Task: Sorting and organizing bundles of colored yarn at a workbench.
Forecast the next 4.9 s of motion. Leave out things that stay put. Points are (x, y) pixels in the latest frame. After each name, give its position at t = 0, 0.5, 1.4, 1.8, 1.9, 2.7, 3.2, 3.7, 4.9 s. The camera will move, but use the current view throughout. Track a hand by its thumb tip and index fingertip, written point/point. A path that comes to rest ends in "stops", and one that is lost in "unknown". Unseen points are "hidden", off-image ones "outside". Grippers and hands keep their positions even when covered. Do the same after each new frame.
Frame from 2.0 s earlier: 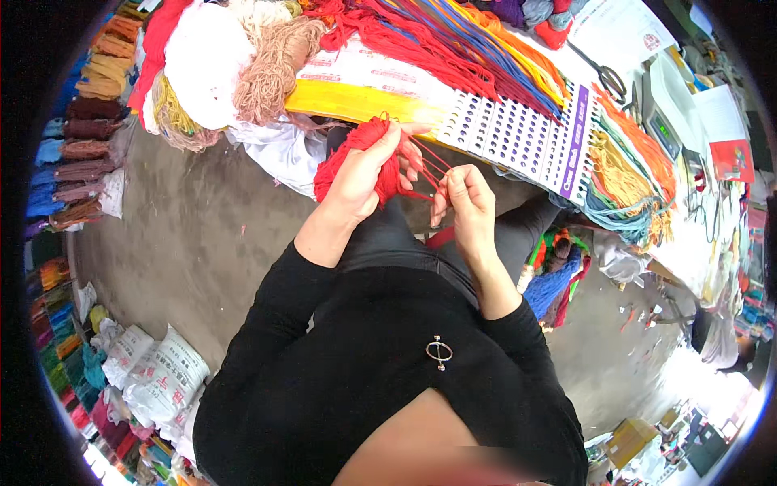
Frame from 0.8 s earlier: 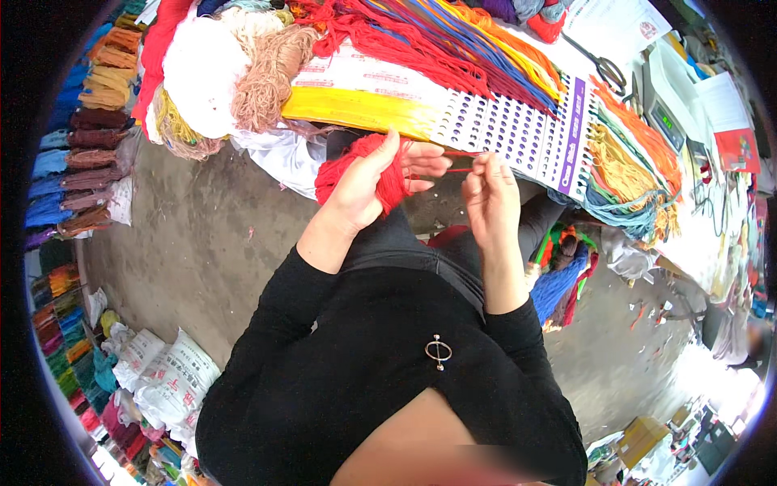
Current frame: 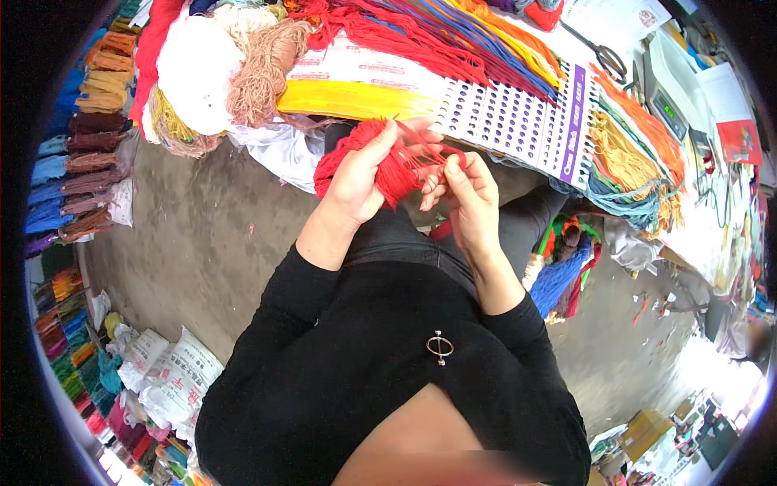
large red yarn bundle: (364, 160) (359, 158) (359, 155) (356, 154) (354, 153) (361, 166) (356, 166) (354, 167) (179, 204)
small bunch of red yarn strands: (444, 154) (449, 157) (446, 159) (438, 158) (422, 175) (449, 155) (438, 158) (437, 159) (694, 272)
left hand: (387, 119)/(428, 121) (410, 129)/(439, 133) (412, 128)/(432, 129) (403, 123)/(431, 130) (403, 126)/(430, 133) (401, 123)/(448, 135) (386, 120)/(429, 126) (367, 116)/(410, 120) (122, 189)/(129, 155)
right hand: (456, 163)/(445, 172) (466, 155)/(448, 161) (464, 160)/(452, 168) (452, 163)/(440, 170) (424, 192)/(411, 205) (446, 161)/(436, 168) (430, 167)/(424, 165) (431, 166)/(425, 168) (752, 228)/(752, 224)

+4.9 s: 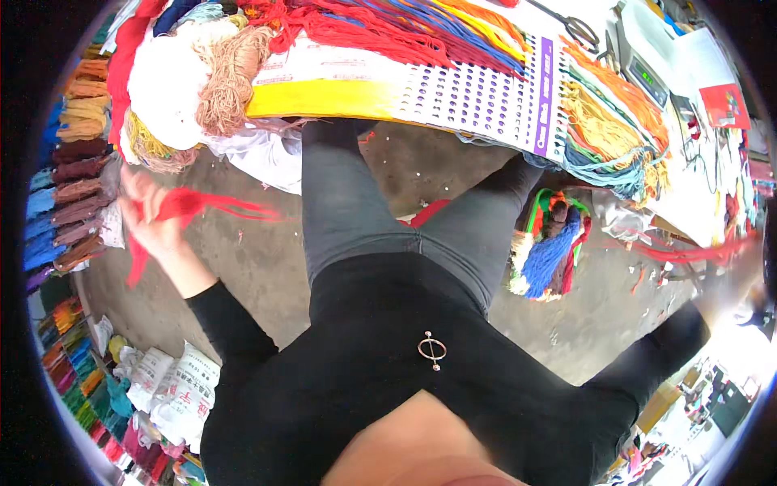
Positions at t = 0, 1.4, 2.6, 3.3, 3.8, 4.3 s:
large red yarn bundle: (176, 209) (397, 93) (409, 71) (400, 65) (410, 74) (388, 53)
small bunch of red yarn strands: (698, 254) (595, 112) (569, 101) (470, 68) (471, 73) (448, 60)
left hand: (123, 200)/(128, 169) (457, 60)/(455, 74) (449, 36)/(454, 50) (443, 55)/(440, 55) (456, 76)/(457, 73) (410, 45)/(416, 37)
right hand: (757, 207)/(756, 203) (489, 78)/(497, 74) (481, 81)/(486, 72) (493, 80)/(503, 72) (479, 83)/(498, 69) (483, 79)/(497, 69)

